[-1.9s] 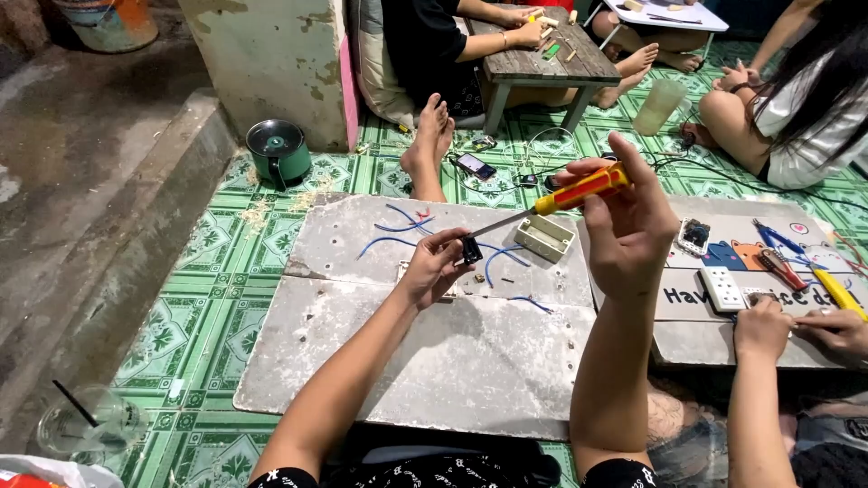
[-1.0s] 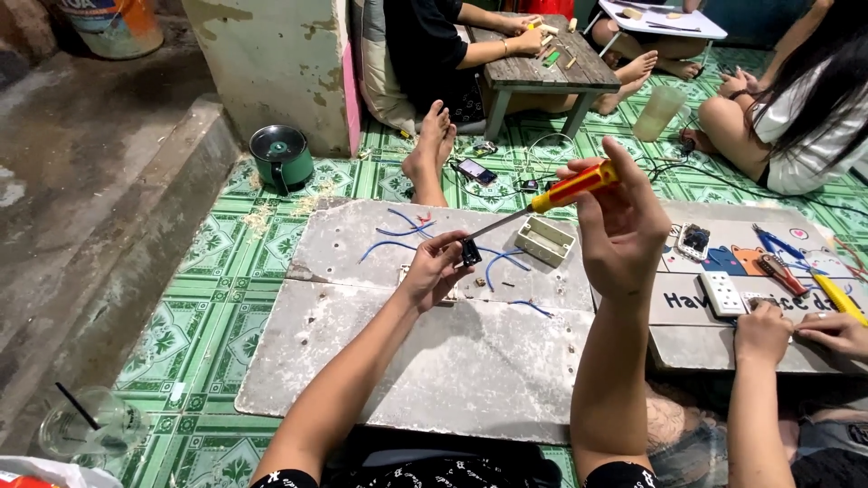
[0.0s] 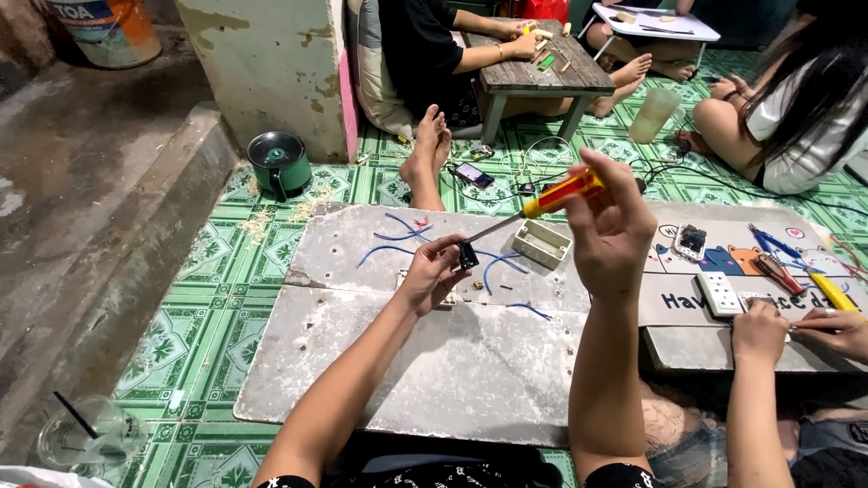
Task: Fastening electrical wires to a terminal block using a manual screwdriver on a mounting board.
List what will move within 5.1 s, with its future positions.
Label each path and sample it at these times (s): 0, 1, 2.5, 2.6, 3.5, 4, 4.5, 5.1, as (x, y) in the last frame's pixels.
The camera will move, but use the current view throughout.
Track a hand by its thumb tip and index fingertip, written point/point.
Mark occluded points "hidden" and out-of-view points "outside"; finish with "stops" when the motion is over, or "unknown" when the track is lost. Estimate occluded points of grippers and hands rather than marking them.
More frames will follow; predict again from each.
red and yellow screwdriver: (534, 209) (536, 207) (543, 212) (551, 213) (584, 225) (589, 231) (585, 252) (586, 255)
small black terminal block: (467, 256) (469, 256) (471, 260) (472, 263) (487, 309) (493, 291) (491, 309) (489, 310)
left hand: (457, 249)/(462, 237) (458, 249)/(464, 238) (465, 253)/(469, 242) (469, 256)/(474, 248) (497, 326)/(495, 313) (497, 300)/(499, 288) (496, 312)/(504, 304) (490, 314)/(499, 304)
right hand: (571, 194)/(587, 149) (577, 188)/(590, 149) (564, 195)/(592, 146) (582, 189)/(605, 148) (612, 188)/(631, 161) (620, 189)/(628, 166) (579, 204)/(574, 175) (575, 208)/(571, 181)

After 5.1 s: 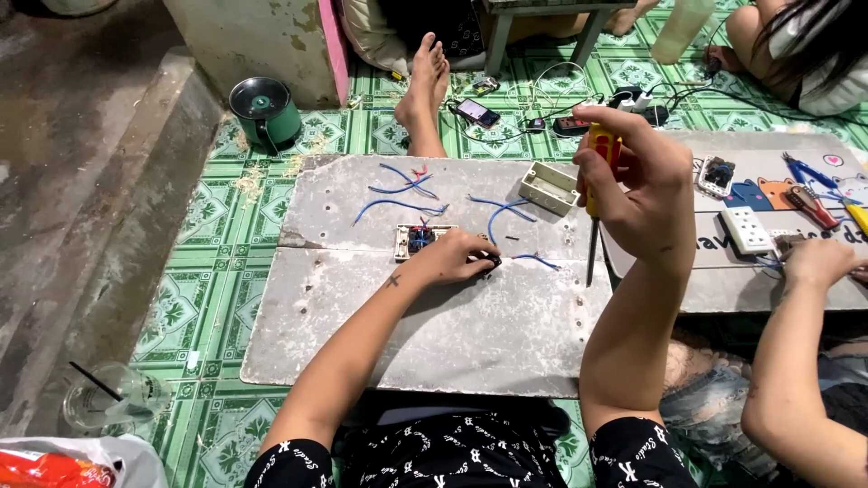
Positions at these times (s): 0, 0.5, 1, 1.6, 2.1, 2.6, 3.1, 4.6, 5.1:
red and yellow screwdriver: (595, 203) (595, 204) (597, 217) (617, 216) (534, 170) hidden hidden hidden (565, 212)
small black terminal block: (491, 262) (489, 260) (491, 260) (493, 251) (491, 237) (486, 215) (485, 222) (500, 226) (490, 222)
left hand: (492, 266)/(502, 255) (490, 270)/(498, 259) (489, 270)/(496, 258) (497, 260)/(500, 244) (499, 236)/(499, 221) (491, 222)/(492, 202) (489, 226)/(490, 208) (427, 193)/(424, 187) (428, 257)/(422, 215)
right hand: (584, 147)/(580, 113) (582, 147)/(578, 108) (581, 150)/(571, 121) (618, 123)/(592, 116) (508, 177)/(493, 156) (496, 230)/(490, 213) (497, 235)/(496, 215) (508, 234)/(508, 216) (550, 208)/(532, 199)

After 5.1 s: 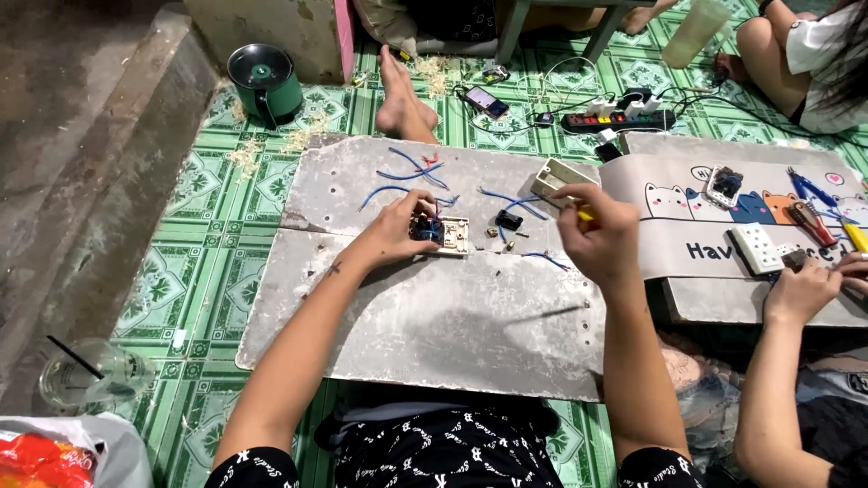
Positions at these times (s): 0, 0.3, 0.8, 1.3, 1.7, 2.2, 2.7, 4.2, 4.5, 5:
red and yellow screwdriver: (585, 216) (559, 244) (577, 218) (545, 237) (540, 239) (534, 241) (525, 233) (528, 230) (528, 232) (513, 257)
white socket plate with wired black module: (439, 235) (440, 235) (446, 227) (456, 228) (455, 228) (454, 230) (452, 230) (446, 232) (445, 231) (439, 241)
right hand: (569, 210)/(553, 199) (538, 233)/(531, 223) (594, 214)/(599, 198) (569, 239)/(578, 225) (567, 243)/(578, 224) (546, 246)/(565, 232) (534, 243)/(577, 211) (561, 232)/(578, 214) (561, 236)/(580, 216) (531, 272)/(539, 254)

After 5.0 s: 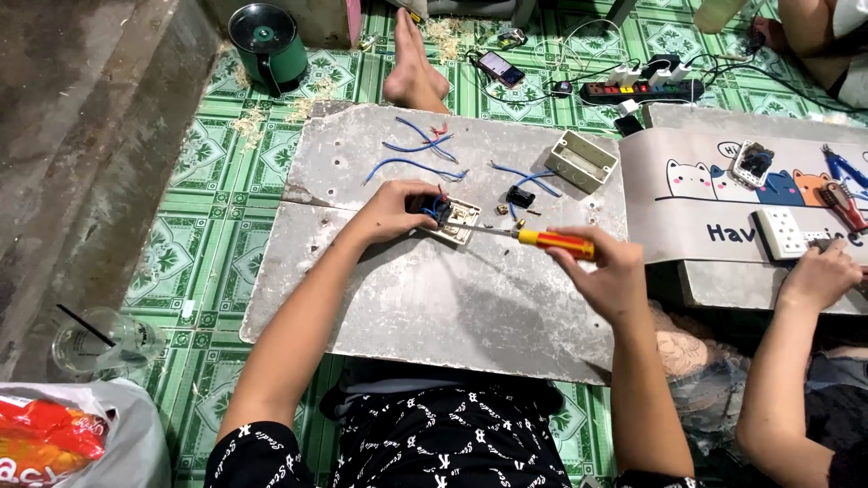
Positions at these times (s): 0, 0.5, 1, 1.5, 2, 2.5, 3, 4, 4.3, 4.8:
red and yellow screwdriver: (526, 236) (522, 267) (521, 268) (519, 272) (521, 274) (521, 275) (524, 273) (521, 275) (522, 274) (532, 270)
left hand: (435, 226)/(442, 195) (438, 228)/(435, 207) (436, 224)/(440, 207) (434, 220)/(438, 215) (441, 215)/(440, 215) (442, 217)/(438, 217) (442, 216)/(437, 215) (442, 214)/(440, 216) (441, 209)/(437, 211) (445, 223)/(437, 203)
right hand: (545, 252)/(554, 234) (535, 287)/(534, 263) (534, 285)/(533, 267) (527, 291)/(527, 274) (528, 289)/(527, 273) (528, 290)/(523, 275) (531, 288)/(530, 275) (537, 288)/(528, 279) (530, 291)/(525, 280) (538, 286)/(537, 275)

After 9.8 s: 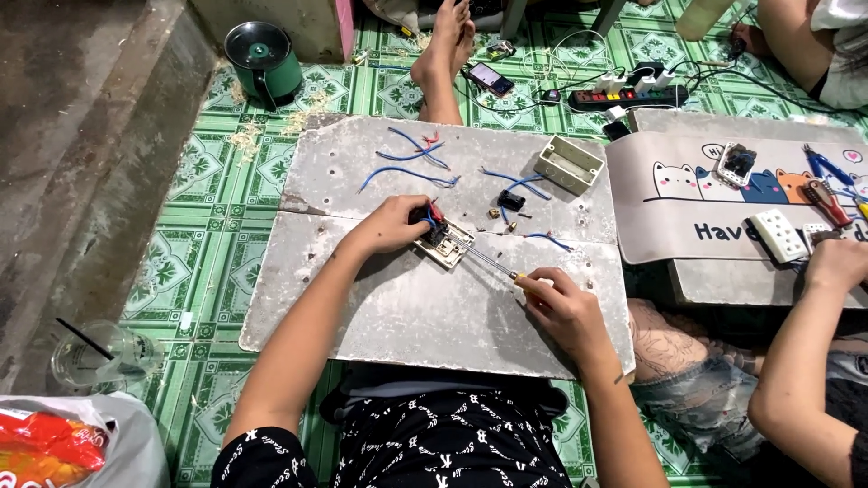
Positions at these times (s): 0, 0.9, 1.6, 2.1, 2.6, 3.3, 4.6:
red and yellow screwdriver: (515, 277) (515, 278) (516, 278) (524, 293) stops
left hand: (428, 225)/(434, 220) (433, 227)/(443, 192) (430, 209)/(430, 201) (433, 252)/(448, 210) (434, 257)/(439, 220) stops

